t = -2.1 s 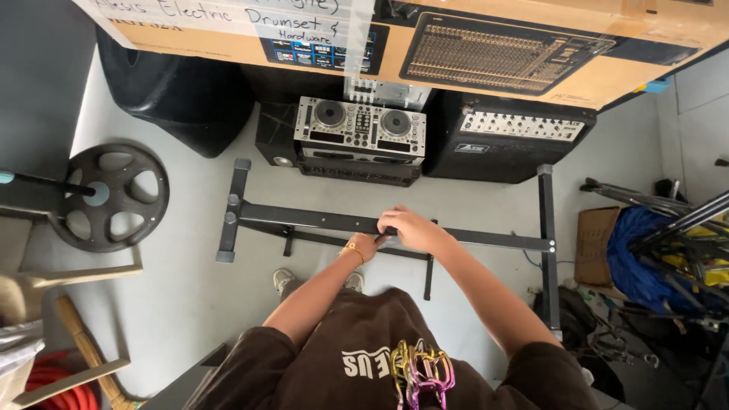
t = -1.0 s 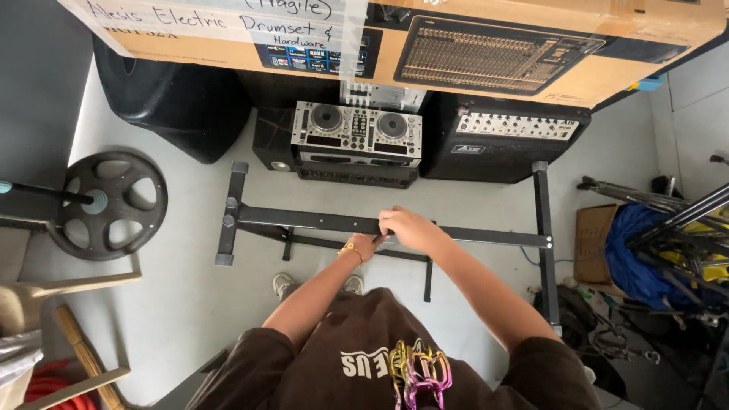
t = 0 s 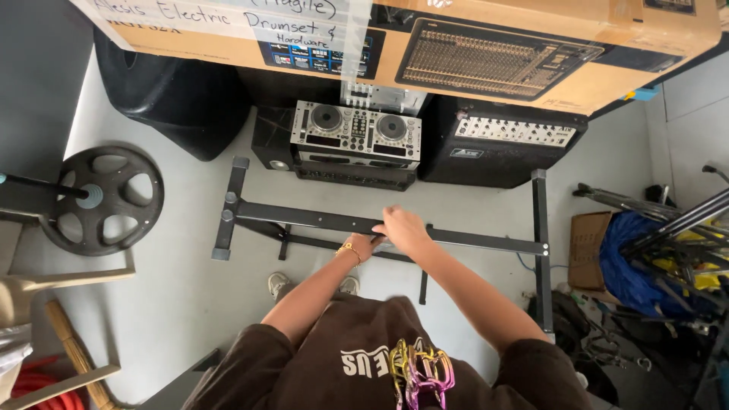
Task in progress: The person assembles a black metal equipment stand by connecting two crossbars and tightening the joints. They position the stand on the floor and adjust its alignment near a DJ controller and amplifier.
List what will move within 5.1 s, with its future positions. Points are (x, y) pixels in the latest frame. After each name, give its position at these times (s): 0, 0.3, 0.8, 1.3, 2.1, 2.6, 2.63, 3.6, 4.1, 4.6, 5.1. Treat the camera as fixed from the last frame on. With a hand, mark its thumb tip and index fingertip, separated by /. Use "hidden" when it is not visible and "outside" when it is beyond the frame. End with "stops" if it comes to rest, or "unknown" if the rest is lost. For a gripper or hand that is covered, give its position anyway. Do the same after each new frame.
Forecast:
right hand: (378, 231)/(390, 219) (377, 230)/(393, 219) (390, 236)/(386, 235) (378, 239)/(381, 226) (382, 234)/(385, 227) (389, 234)/(386, 229) (385, 234)/(385, 223) (385, 234)/(379, 224) (373, 233)/(382, 216) stops

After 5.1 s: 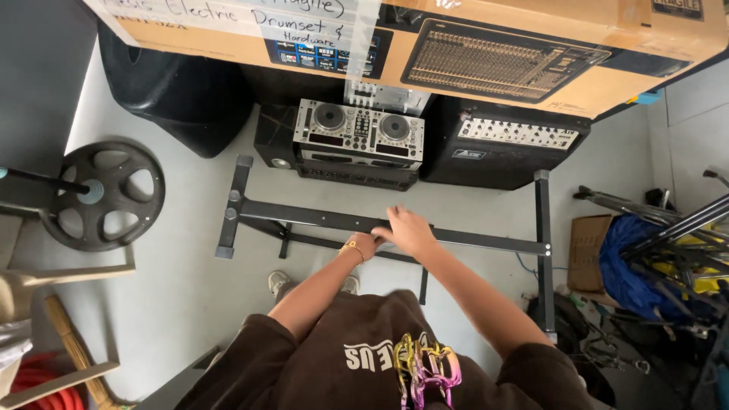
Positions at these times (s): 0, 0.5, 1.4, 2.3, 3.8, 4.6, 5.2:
left hand: (386, 240)/(369, 245) (384, 239)/(369, 243) (389, 235)/(373, 238) (386, 238)/(376, 232) (378, 238)/(367, 241) (383, 234)/(368, 238) (383, 233)/(369, 234)
right hand: (378, 234)/(391, 218) (380, 236)/(387, 220) (389, 233)/(388, 231) (395, 230)/(386, 230) (374, 231)/(386, 218) (376, 226)/(387, 221) (387, 234)/(384, 225)

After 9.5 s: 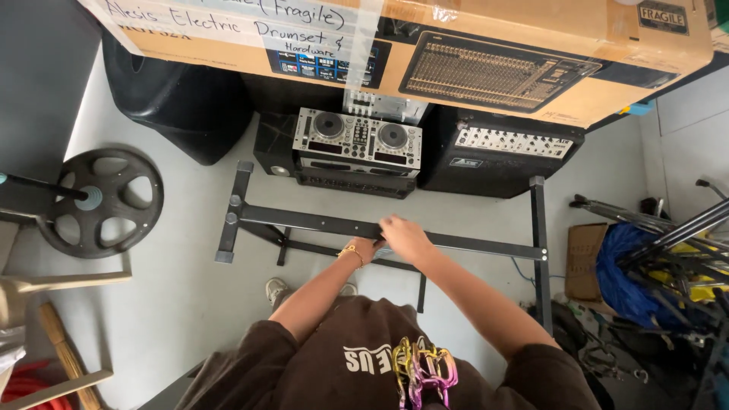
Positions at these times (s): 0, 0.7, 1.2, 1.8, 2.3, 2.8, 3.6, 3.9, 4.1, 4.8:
black metal keyboard stand: (383, 232) (381, 233) (381, 232) (381, 233) (381, 232) (380, 231) (383, 252) (392, 250) stops
black knob bolt: hidden hidden hidden (386, 233) (387, 234) (389, 235) (468, 11) outside outside hidden
left hand: (386, 244)/(369, 250) (384, 243)/(373, 245) (385, 241)/(368, 250) (386, 242)/(371, 246) (385, 242)/(370, 247) (388, 239)/(372, 244) (381, 263)/(380, 258) (388, 264)/(372, 263) (405, 258)/(408, 251) (515, 400)/(528, 409)
right hand: (383, 235)/(392, 232) (383, 244)/(385, 224) (382, 235)/(390, 232) (386, 240)/(385, 229) (383, 243)/(383, 225) (396, 238)/(389, 237) (476, 0)/(477, 4) (478, 4)/outside (466, 136)/(451, 158) (524, 403)/(507, 397)

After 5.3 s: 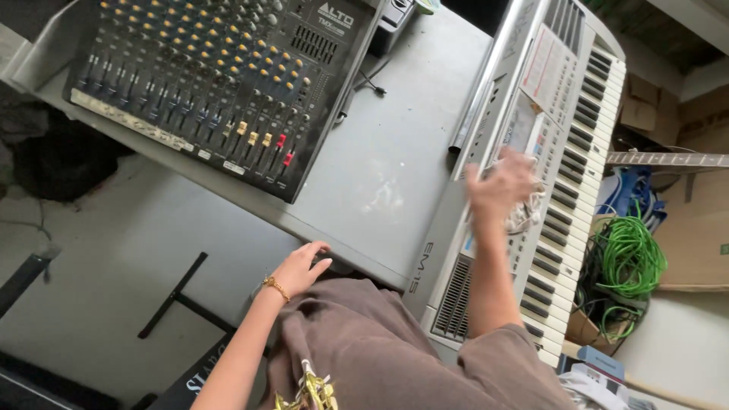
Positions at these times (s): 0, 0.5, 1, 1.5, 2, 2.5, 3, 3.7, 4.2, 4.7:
black metal keyboard stand: (188, 313) (188, 313) (271, 407) outside outside outside outside stops
off-white cleaning rag: (518, 205) (180, 195) outside outside (232, 378) outside outside outside stops
left hand: (324, 263)/(325, 252) outside outside outside outside outside outside outside outside outside
right hand: (462, 165)/(486, 151) (192, 163)/(194, 160) outside outside (222, 388)/(205, 377) outside outside outside outside outside

